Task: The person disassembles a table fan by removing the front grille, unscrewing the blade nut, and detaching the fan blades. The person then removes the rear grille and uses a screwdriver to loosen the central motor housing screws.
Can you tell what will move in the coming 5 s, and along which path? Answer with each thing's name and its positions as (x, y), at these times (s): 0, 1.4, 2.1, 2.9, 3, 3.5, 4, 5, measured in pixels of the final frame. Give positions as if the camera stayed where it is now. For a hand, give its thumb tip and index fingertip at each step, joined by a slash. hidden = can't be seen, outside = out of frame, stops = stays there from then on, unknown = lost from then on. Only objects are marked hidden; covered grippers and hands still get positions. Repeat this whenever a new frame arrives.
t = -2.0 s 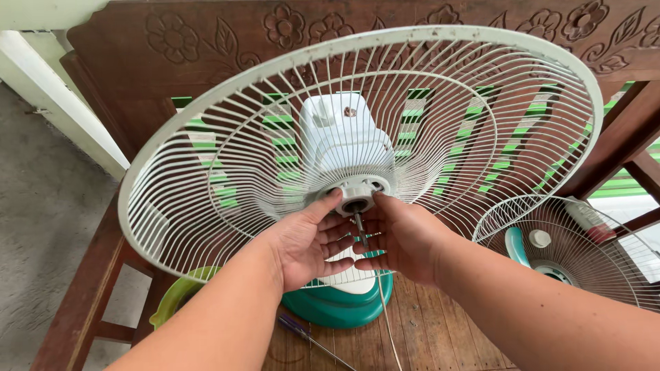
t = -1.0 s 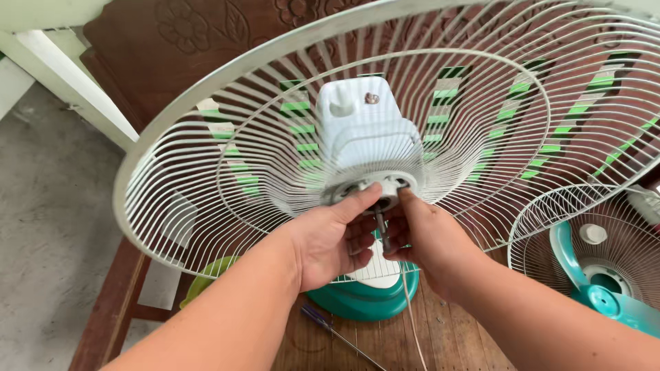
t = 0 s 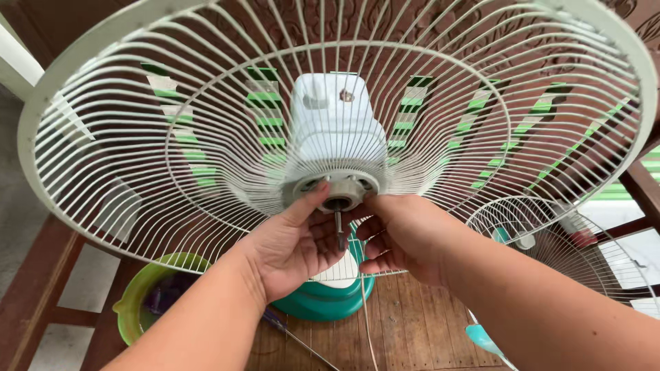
table fan with white rear grille: (335, 155) (335, 158) (333, 163) (341, 165) (342, 163) (343, 156) (318, 163) (328, 150)
white plastic grille lock nut: (338, 196) (338, 196) (340, 199) (346, 204) (346, 201) (343, 197) (323, 205) (339, 188)
left hand: (323, 187)/(345, 206) (320, 186)/(342, 205) (316, 195)/(338, 206) (330, 194)/(335, 207) (330, 194)/(334, 208) (317, 208)/(344, 214) (306, 208)/(336, 214) (303, 201)/(322, 217)
right hand: (364, 202)/(348, 223) (362, 189)/(343, 217) (368, 191)/(343, 210) (372, 203)/(343, 216) (372, 204)/(346, 218) (351, 194)/(352, 230) (326, 190)/(321, 220) (359, 169)/(299, 211)

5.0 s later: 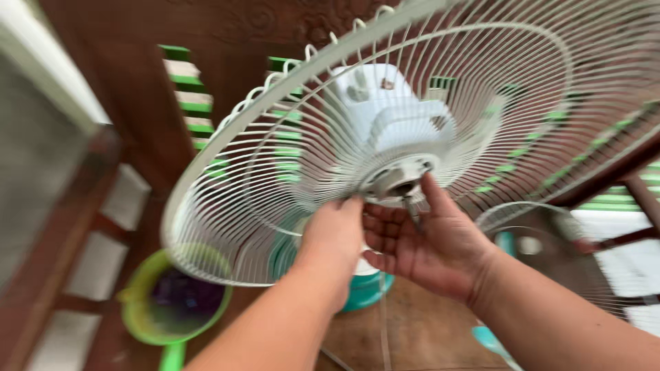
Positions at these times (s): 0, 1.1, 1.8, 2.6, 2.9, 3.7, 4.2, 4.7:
left hand: (361, 193)/(373, 210) (401, 167)/(371, 191) (390, 197)/(372, 185) (403, 179)/(369, 213) (404, 189)/(376, 209) (409, 169)/(390, 215) (395, 184)/(374, 194) (386, 201)/(370, 191)
right hand: (423, 166)/(362, 202) (411, 179)/(405, 193) (409, 183)/(404, 210) (413, 181)/(410, 206) (419, 183)/(392, 215) (429, 174)/(379, 204) (428, 175)/(371, 203) (411, 179)/(380, 212)

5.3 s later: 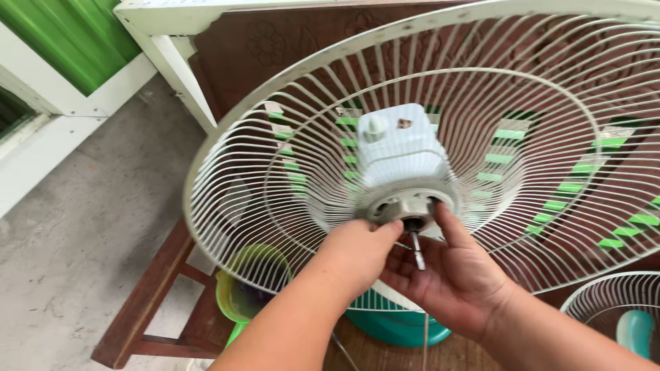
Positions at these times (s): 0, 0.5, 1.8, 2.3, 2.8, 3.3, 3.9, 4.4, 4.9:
table fan with white rear grille: (405, 173) (394, 163) (381, 158) (370, 158) (376, 159) (395, 173) (397, 180) (403, 182) (397, 178)
white plastic grille lock nut: (411, 214) (404, 204) (389, 206) (376, 207) (381, 206) (409, 214) (404, 210) (406, 215) (400, 209)
left hand: (397, 220)/(390, 243) (359, 200)/(359, 174) (327, 201)/(344, 163) (305, 195)/(328, 143) (300, 195)/(336, 141) (335, 223)/(343, 195) (388, 211)/(392, 234) (379, 217)/(381, 236) (381, 212)/(391, 235)
right hand: (436, 202)/(387, 229) (428, 204)/(410, 219) (408, 191)/(380, 195) (393, 187)/(362, 214) (390, 200)/(363, 227) (451, 214)/(416, 229) (411, 209)/(407, 232) (406, 210)/(401, 230) (403, 195)/(396, 239)

